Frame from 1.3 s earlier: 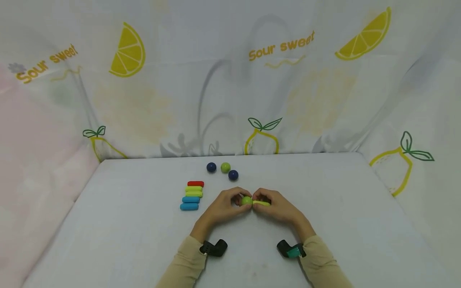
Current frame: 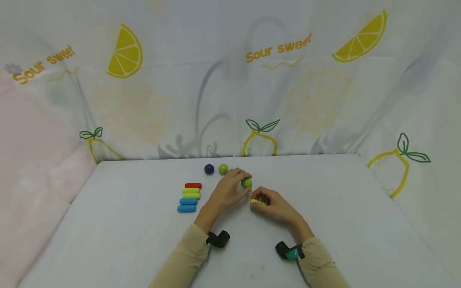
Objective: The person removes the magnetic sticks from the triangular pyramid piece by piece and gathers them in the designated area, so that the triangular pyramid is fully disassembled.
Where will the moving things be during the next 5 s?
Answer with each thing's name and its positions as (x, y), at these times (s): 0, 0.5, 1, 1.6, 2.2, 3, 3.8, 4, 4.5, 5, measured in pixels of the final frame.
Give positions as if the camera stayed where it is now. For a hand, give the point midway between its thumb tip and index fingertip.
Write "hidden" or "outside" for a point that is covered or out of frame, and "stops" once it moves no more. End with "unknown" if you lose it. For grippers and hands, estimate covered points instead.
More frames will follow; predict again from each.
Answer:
yellow-green magnetic stick: (259, 202) (258, 203) (259, 203) (257, 204) (259, 206) (254, 206) (245, 208) (244, 207) (232, 208) (199, 208)
left hand: (246, 184) (247, 177) (247, 176) (244, 176) (241, 178) (240, 208) (240, 209) (239, 208) (225, 210) (194, 211)
right hand: (247, 204) (247, 204) (247, 204) (246, 206) (248, 207) (255, 209) (248, 208) (251, 201) stops

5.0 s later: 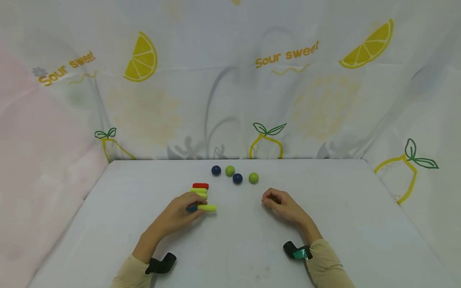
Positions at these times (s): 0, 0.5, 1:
yellow-green magnetic stick: (207, 207) (193, 213) (194, 212)
left hand: (201, 211) (185, 215) (187, 215)

